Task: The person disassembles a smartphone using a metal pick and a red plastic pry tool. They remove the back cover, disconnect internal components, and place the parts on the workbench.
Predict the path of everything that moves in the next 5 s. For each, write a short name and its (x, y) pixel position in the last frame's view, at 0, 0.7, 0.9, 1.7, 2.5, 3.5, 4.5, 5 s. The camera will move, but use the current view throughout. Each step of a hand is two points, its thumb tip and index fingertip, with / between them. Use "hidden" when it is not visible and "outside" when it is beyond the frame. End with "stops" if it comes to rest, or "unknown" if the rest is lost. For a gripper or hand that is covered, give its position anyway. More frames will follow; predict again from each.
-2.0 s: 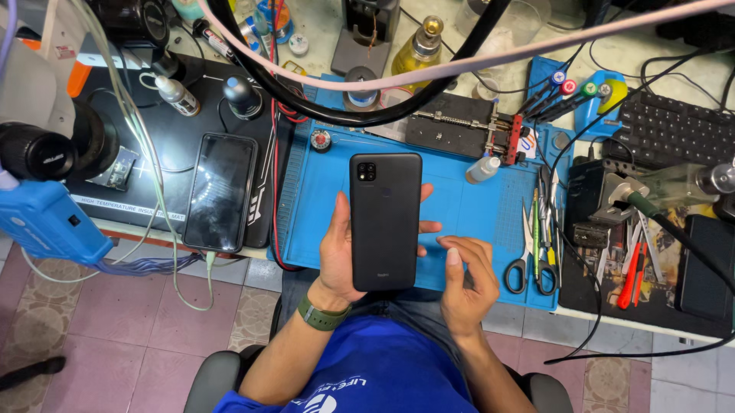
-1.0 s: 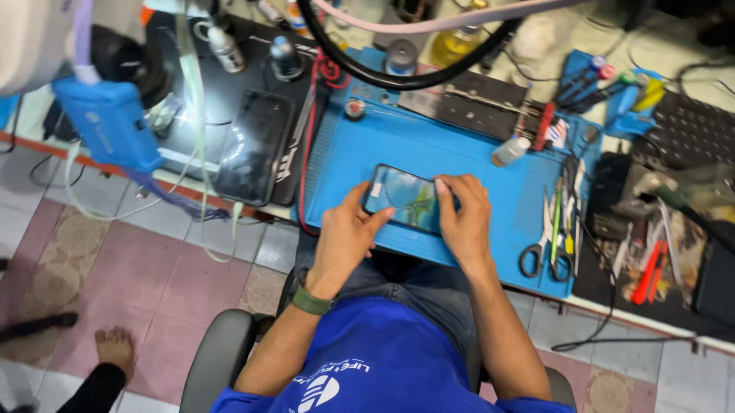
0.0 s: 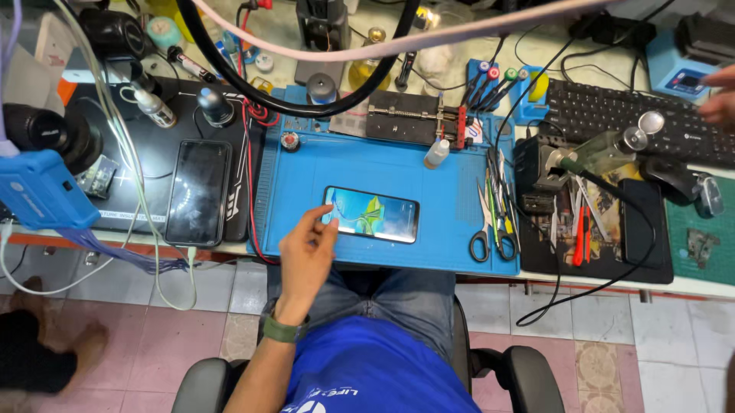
piece of clear tape: hidden hidden hidden hidden hidden hidden (543, 113) (570, 107)
left hand: (344, 220)/(341, 203) (544, 127)/(546, 67) (547, 121)/(552, 83) (535, 118)/(569, 65) (539, 93)/(537, 62) (556, 75)/(543, 71) (551, 90)/(545, 67) (547, 90)/(547, 68)

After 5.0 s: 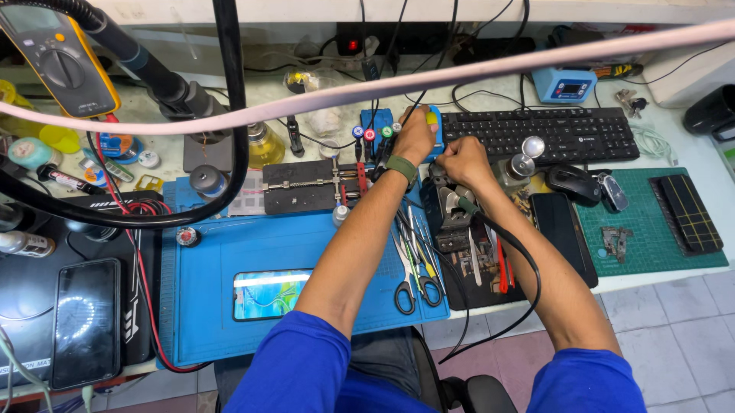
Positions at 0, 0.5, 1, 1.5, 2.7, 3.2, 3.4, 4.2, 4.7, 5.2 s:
black smartphone: (276, 294) (276, 294) (276, 294) (276, 310) (268, 321) (269, 323) (268, 324) (280, 350) stops
piece of clear tape: (451, 146) (472, 141) (390, 310) hidden (288, 319) (286, 320) (285, 321) (283, 324) (275, 331) (280, 326)
left hand: (435, 129)/(429, 110) (449, 126)/(456, 114) (263, 331)/(258, 303) (272, 348)/(217, 291) (274, 327)/(256, 266) (277, 328)/(257, 268) (279, 327)/(257, 268) (269, 334)/(294, 283) (258, 336)/(303, 315) (266, 330)/(304, 297)
right hand: (438, 159)/(445, 166) (480, 141)/(482, 150) (398, 319)/(402, 323) (306, 340)/(309, 269) (295, 315)/(292, 317) (291, 318)/(290, 315) (291, 321)/(290, 316) (295, 307)/(302, 297) (266, 304)/(267, 280) (272, 323)/(269, 268)

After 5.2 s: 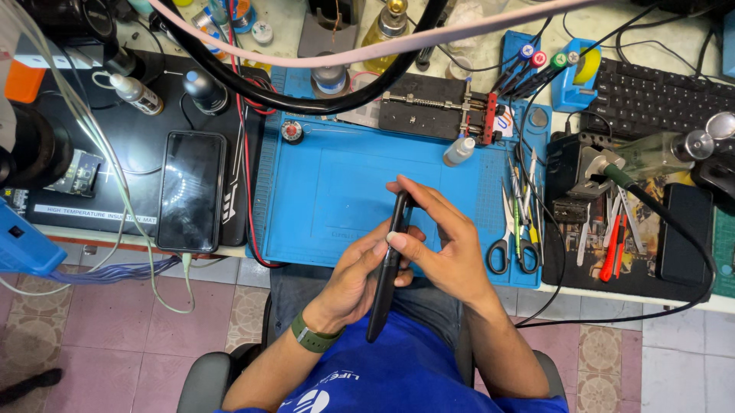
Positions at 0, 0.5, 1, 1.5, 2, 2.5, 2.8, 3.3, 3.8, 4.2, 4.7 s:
black smartphone: (389, 267) (386, 271) (383, 271) (387, 265) (384, 266) (386, 271) (398, 244) (399, 204) (389, 291) (354, 264) (326, 260)
piece of clear tape: (394, 242) (391, 247) (390, 246) (382, 255) hidden hidden hidden hidden hidden hidden hidden
left hand: (380, 242)/(412, 219) (382, 243)/(415, 226) (389, 258)/(417, 235) (380, 236)/(409, 254) (375, 230)/(410, 247) (399, 241)/(418, 223) (414, 240)/(410, 177) (293, 207)/(304, 158) (366, 267)/(421, 280) (316, 236)/(386, 246) (289, 240)/(354, 227)
right hand: (392, 238)/(400, 180) (400, 239)/(400, 193) (404, 226)/(404, 199) (390, 230)/(403, 198) (378, 249)/(398, 196) (427, 224)/(426, 207) (439, 238)/(437, 202) (455, 236)/(456, 218) (433, 256)/(426, 244) (453, 248)/(444, 242) (341, 144)/(342, 139)

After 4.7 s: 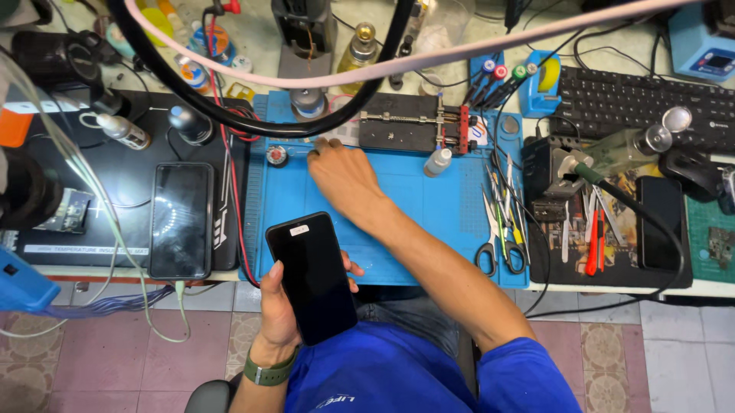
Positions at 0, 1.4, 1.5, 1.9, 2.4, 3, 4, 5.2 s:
black smartphone: (311, 278) (382, 249) (382, 251) (388, 250) (377, 248) (377, 238) (361, 234) (395, 233)
metal SIM ejector pin: hidden (425, 224) (433, 221) (427, 227) (430, 228) (453, 210) (465, 213) (448, 217)
left hand: (273, 260)/(337, 243) (398, 235)/(393, 232) (396, 234)/(391, 231) (402, 234)/(398, 233) (384, 234)/(381, 225) (410, 243)/(401, 220) (341, 214)/(373, 198) (416, 225)/(368, 166)
right hand: (320, 167)/(320, 162) (413, 222)/(409, 222) (425, 218)/(420, 218) (426, 226)/(417, 225) (433, 227)/(424, 227) (462, 212)/(454, 212) (470, 212)/(488, 197) (471, 218)/(512, 191)

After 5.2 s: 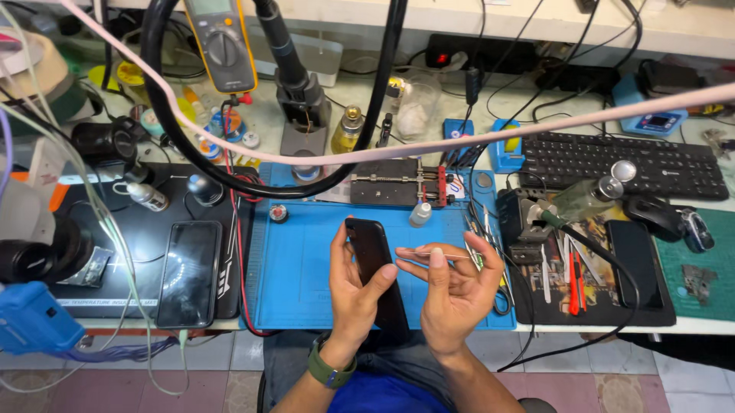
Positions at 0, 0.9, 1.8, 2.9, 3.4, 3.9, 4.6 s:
black smartphone: (376, 275) (362, 275) (356, 272) (352, 259) (357, 257) (342, 255) (355, 262)
metal SIM ejector pin: (416, 256) (394, 258) (406, 264) (395, 249) (399, 239) (397, 224) (396, 236)
left hand: (392, 266)/(350, 219) (381, 272)/(338, 223) (380, 270)/(317, 225) (377, 258)/(320, 211) (381, 249)/(325, 208) (366, 244)/(312, 206) (384, 256)/(329, 212)
right hand: (435, 255)/(467, 230) (403, 263)/(431, 247) (394, 262)/(389, 254) (386, 247)/(382, 241) (406, 234)/(398, 232) (397, 242)/(400, 229) (386, 247)/(382, 240)

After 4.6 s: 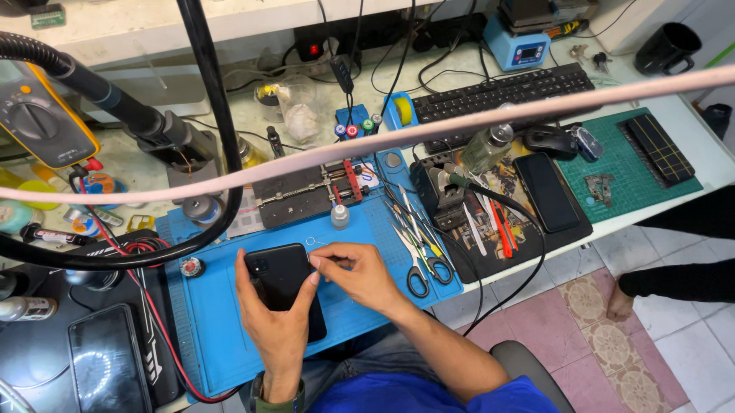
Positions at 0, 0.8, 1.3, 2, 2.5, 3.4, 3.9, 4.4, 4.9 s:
black smartphone: (285, 293) (288, 300) (275, 297) (271, 305) (272, 303) (278, 378) (232, 317) (242, 267) (205, 318)
SIM card tray: hidden hidden hidden (313, 275) (311, 268) (289, 275) stops
left hand: (314, 275)/(239, 250) (312, 279)/(246, 253) (303, 291)/(221, 262) (300, 303)/(219, 276) (301, 297)/(217, 270) (226, 384)/(273, 335) (256, 332)/(190, 310) (266, 352)/(221, 327) (245, 323)/(159, 307)

